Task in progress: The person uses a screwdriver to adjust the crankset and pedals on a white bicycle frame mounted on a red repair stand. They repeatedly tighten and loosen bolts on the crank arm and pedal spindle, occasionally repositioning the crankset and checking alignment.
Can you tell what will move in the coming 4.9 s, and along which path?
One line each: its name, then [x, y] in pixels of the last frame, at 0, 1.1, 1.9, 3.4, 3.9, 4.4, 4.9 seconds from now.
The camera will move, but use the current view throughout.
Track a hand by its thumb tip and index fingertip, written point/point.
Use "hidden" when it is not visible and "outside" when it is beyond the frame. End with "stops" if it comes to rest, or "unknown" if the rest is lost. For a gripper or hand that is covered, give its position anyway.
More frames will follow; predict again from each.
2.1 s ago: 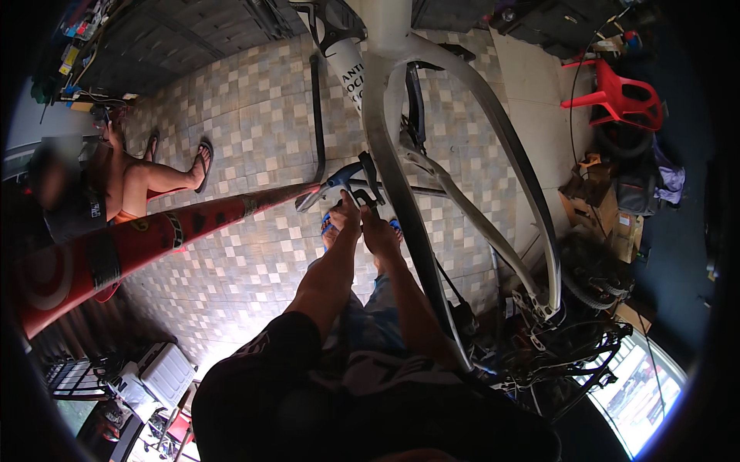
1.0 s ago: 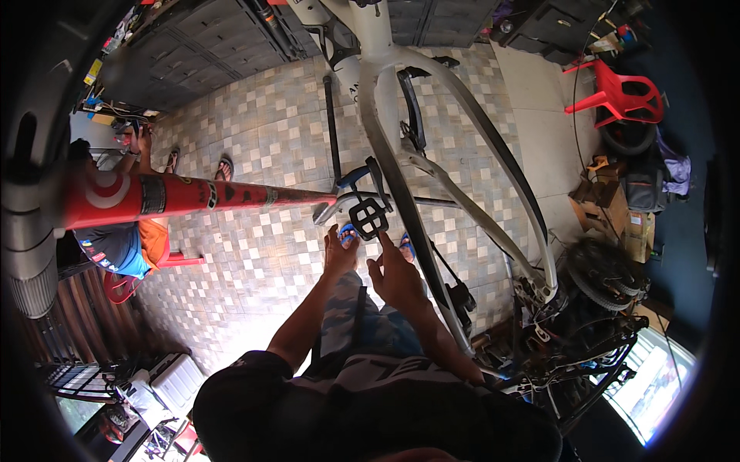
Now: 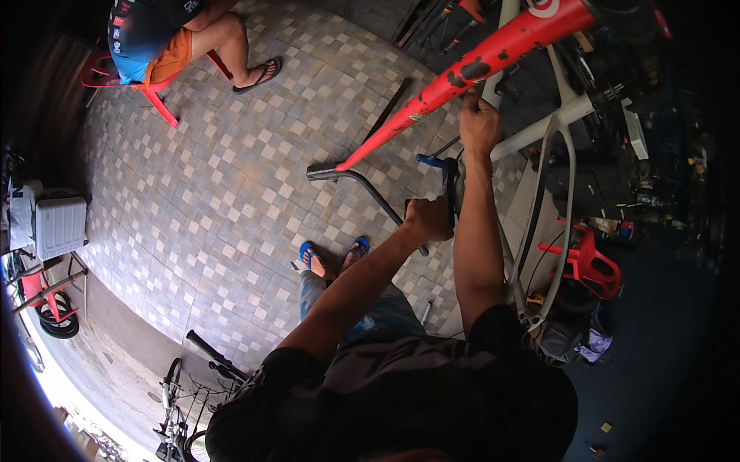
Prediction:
blue T-handle hex wrench: [439, 154] [451, 179] [448, 209] [447, 173] [448, 167] [455, 139] [447, 150]
black crank arm with pedal: [447, 206] [467, 192] [469, 234] [439, 236] [432, 225] [427, 209] [424, 211]
left hand: [447, 232]/[435, 212] [479, 220]/[480, 205] [467, 261]/[478, 243] [423, 222]/[410, 229] [414, 207]/[393, 202] [416, 196]/[384, 182] [418, 194]/[408, 204]
right hand: [470, 92]/[465, 107] [451, 79]/[458, 87] [404, 145]/[414, 152] [455, 83]/[458, 98] [462, 85]/[470, 102] [460, 80]/[462, 92] [427, 97]/[434, 101]

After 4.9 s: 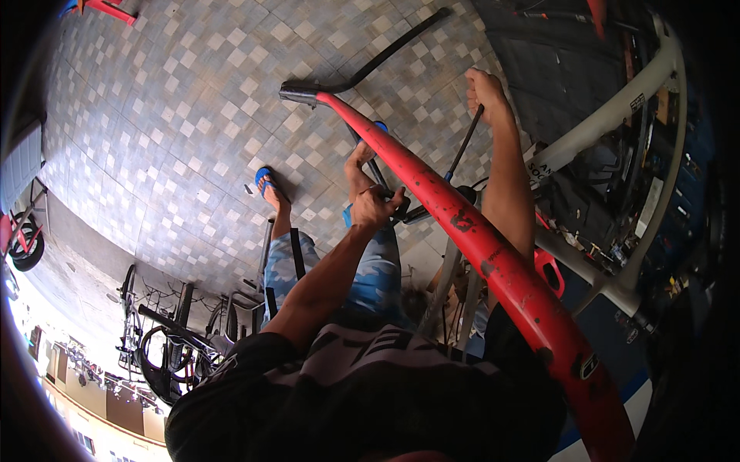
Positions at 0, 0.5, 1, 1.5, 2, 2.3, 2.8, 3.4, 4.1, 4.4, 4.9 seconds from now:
blue T-handle hex wrench: [460, 154] [452, 164] [436, 176] [414, 191] [417, 159] [407, 175] [391, 149] [392, 150] [383, 138] [382, 137] [403, 172]
black crank arm with pedal: [401, 209] [409, 155] [390, 187] [385, 229] [390, 241] [390, 234] [426, 287] [444, 335] [433, 313] [420, 284] [413, 282]
left hand: [402, 189]/[386, 189] [417, 153]/[395, 157] [397, 162]/[383, 156] [384, 191]/[370, 190] [373, 185]/[366, 195] [363, 181]/[353, 170] [379, 258]/[375, 229] [401, 270]/[388, 225] [384, 239]/[380, 222] [372, 223]/[374, 203] [411, 180]/[401, 146]
right hand: [467, 72]/[475, 85] [424, 89]/[432, 103] [394, 114]/[411, 116] [394, 201]/[400, 195] [389, 153]/[389, 153] [395, 202]/[393, 194] [395, 183]/[380, 163] [376, 190]/[358, 181] [344, 186]/[331, 177] [335, 195]/[324, 186] [335, 205]/[327, 196]

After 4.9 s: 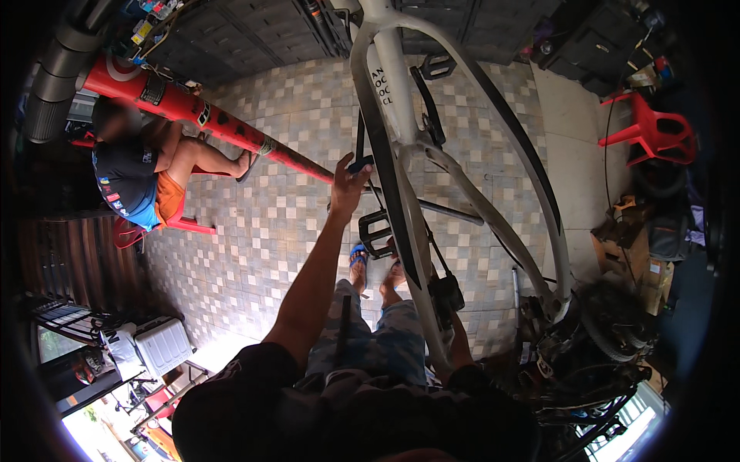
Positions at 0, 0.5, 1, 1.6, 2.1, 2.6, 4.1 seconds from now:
blue T-handle hex wrench: [365, 172] [367, 175] [342, 222] [368, 185] [378, 185] [373, 186] [377, 181]
black crank arm with pedal: [377, 231] [377, 231] [377, 231] [377, 231] [377, 231] [377, 231] [393, 199]
left hand: [367, 169]/[355, 162] [371, 169]/[370, 169] [349, 208]/[349, 209] [372, 170]/[375, 173] [380, 171]/[381, 167] [379, 166]/[382, 168] [380, 191]/[384, 197]
right hand: [387, 243]/[385, 245] [407, 259]/[410, 256] [351, 255]/[365, 248] [378, 212]/[384, 212] [389, 215]/[392, 201] [371, 222]/[387, 206] [389, 218]/[389, 240]

